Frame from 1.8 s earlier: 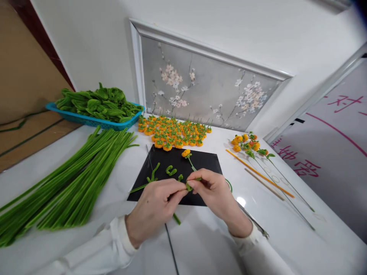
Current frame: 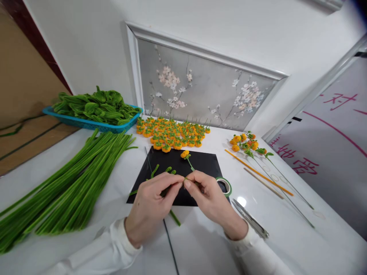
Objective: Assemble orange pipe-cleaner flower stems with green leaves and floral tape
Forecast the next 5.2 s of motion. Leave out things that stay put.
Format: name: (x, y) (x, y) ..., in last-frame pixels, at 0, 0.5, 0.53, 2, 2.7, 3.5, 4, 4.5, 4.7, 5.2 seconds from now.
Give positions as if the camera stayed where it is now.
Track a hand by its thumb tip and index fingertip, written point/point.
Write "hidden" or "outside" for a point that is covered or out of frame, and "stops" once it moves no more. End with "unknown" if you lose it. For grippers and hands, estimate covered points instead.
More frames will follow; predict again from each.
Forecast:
short green pipe-cleaner leaf with looped tip: (185, 180) (184, 186) (184, 186) (186, 189) (185, 182) (186, 184) stops
left hand: (179, 184)/(186, 182) (188, 189)/(188, 199) (188, 189)/(188, 198) (189, 189)/(189, 199) (179, 187)/(185, 190) (179, 188)/(188, 187) (181, 188)/(189, 183) (185, 191)/(187, 182) (183, 191)/(186, 187) (181, 190)/(188, 185)
right hand: (186, 182)/(188, 192) (192, 182)/(186, 189) (192, 183)/(185, 188) (197, 182)/(187, 188) (187, 186)/(190, 195) (186, 187)/(194, 199) stops

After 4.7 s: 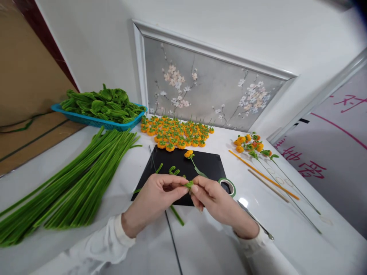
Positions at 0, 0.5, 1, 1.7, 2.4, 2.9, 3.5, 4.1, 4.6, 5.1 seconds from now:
short green pipe-cleaner leaf with looped tip: (189, 185) (189, 185) (189, 186) (192, 188) (187, 184) (189, 188) (183, 181) (184, 183) (186, 191) (188, 199)
left hand: (187, 190)/(191, 186) (186, 189)/(192, 184) (189, 192)/(187, 186) (191, 194)/(188, 192) (184, 188)/(186, 187) (194, 192)/(193, 187) (190, 184)/(189, 187) (189, 184)/(190, 193) (184, 194)/(183, 210) (189, 204)/(189, 209)
right hand: (192, 186)/(196, 197) (193, 185)/(198, 197) (192, 188)/(195, 199) (195, 189)/(194, 196) (190, 187)/(194, 193) (194, 188)/(192, 195) (193, 188)/(191, 188) (194, 189)/(188, 192) (188, 193)/(191, 198) (194, 198)/(182, 197)

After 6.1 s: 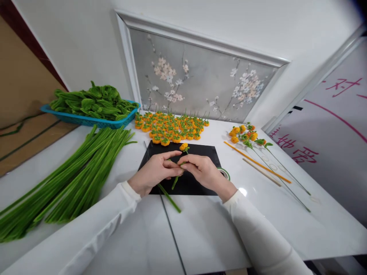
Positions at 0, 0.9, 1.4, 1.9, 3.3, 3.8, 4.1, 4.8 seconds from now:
short green pipe-cleaner leaf with looped tip: (176, 179) (179, 170) (178, 168) (181, 168) (186, 169) (185, 171) (186, 170) (183, 171)
left hand: (185, 171)/(182, 153) (180, 171)/(182, 157) (184, 168)/(184, 166) (186, 173)/(188, 172) (180, 171)/(180, 156) (181, 173)/(184, 169) (185, 173)/(188, 174) (175, 171)/(185, 162)
right hand: (184, 164)/(178, 167) (185, 168)/(177, 163) (186, 166)/(185, 165) (185, 167)/(180, 163) (187, 170)/(184, 171) (188, 171)/(185, 169) (188, 171)/(187, 169) (183, 175)/(179, 173)

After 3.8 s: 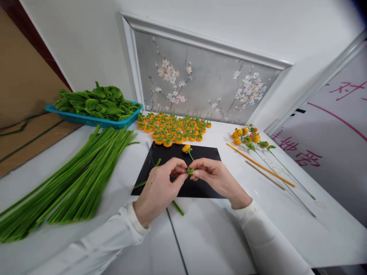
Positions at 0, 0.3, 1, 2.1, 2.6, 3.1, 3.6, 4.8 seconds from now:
short green pipe-cleaner leaf with looped tip: (190, 172) (191, 171) (187, 172) (191, 170) (190, 171) (191, 169) (183, 170) (186, 178)
left hand: (185, 175)/(188, 170) (189, 174)/(192, 175) (179, 172)/(190, 163) (193, 173)/(194, 180) (193, 173)/(194, 182) (190, 172)/(194, 179) (185, 165)/(187, 156) (185, 174)/(188, 162)
right hand: (193, 173)/(190, 170) (193, 172)/(191, 170) (188, 176)/(183, 174) (196, 168)/(190, 165) (195, 169)/(190, 171) (193, 171)/(191, 168) (197, 164)/(196, 164) (182, 185)/(188, 190)

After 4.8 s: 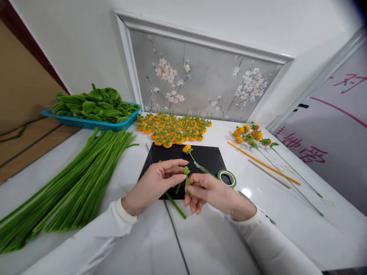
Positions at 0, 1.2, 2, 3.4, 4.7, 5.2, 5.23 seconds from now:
short green pipe-cleaner leaf with looped tip: (187, 180) (188, 195) (194, 208) (195, 183) (194, 182) (190, 184) (190, 184)
left hand: (187, 176)/(189, 164) (192, 191)/(191, 175) (200, 197)/(200, 193) (196, 186)/(194, 192) (216, 234)/(217, 255) (216, 258)/outside (215, 262)/outside
right hand: (184, 188)/(190, 193) (194, 187)/(191, 193) (199, 191)/(197, 195) (197, 186)/(193, 181) (194, 173)/(198, 178) (194, 180)/(197, 188) (192, 182)/(197, 191)

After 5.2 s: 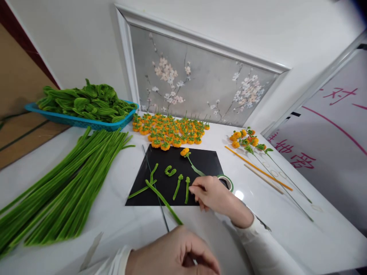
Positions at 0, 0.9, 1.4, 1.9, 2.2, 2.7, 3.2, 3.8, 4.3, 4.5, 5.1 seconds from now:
short green pipe-cleaner piece with bent tip: (153, 172) (153, 172) (153, 172) (153, 162) (183, 174) (192, 173) (209, 161) (201, 162) (203, 165) (204, 160) (203, 177)
short green pipe-cleaner piece: (140, 191) (140, 191) (140, 191) (140, 191) (140, 191) (140, 191) (144, 188) (144, 160) (157, 155) (163, 153) (188, 180)
longer straight green pipe cleaner: (163, 200) (163, 200) (163, 200) (163, 200) (163, 200) (163, 200) (163, 200) (157, 185) (156, 180) (161, 190) (161, 190)
left hand: outside (151, 160)/(151, 167) (152, 177)/(152, 176) (155, 166)/(157, 164) (185, 182)/(187, 189) (193, 182)/(190, 188) (142, 191)/(143, 192) (120, 172)/(141, 165) (119, 158)/(140, 148) (161, 156)/(167, 155) (192, 173)/(195, 179)
right hand: (191, 188)/(196, 197) (200, 174)/(196, 178) (210, 165)/(202, 161) (201, 171)/(194, 166) (189, 177)/(185, 174) (199, 169)/(194, 170) (211, 162)/(207, 165) (206, 166)/(200, 161) (206, 167)/(202, 152) (208, 165)/(203, 158) (203, 173)/(199, 171)

